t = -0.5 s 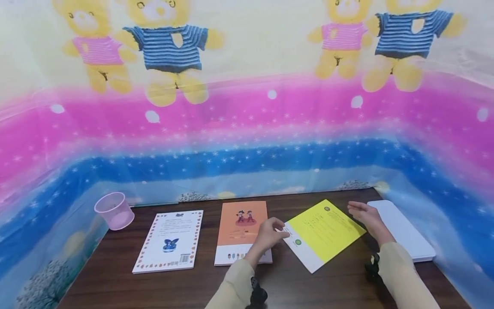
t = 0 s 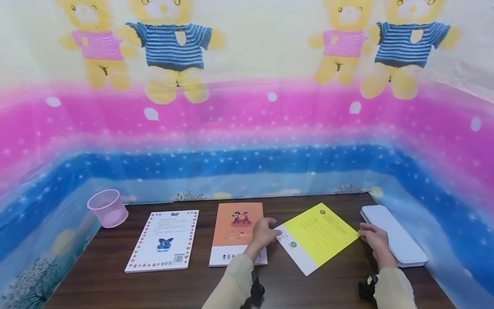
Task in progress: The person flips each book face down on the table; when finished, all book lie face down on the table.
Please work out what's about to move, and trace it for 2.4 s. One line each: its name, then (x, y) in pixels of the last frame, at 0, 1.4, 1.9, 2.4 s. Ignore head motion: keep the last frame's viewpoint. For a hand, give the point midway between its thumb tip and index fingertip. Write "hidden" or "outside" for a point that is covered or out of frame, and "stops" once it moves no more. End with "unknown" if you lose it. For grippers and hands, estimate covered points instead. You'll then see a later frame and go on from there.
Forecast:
left hand: (272, 223) (280, 254) (287, 259) (292, 259)
right hand: (348, 223) (334, 217) (324, 212) (321, 210)

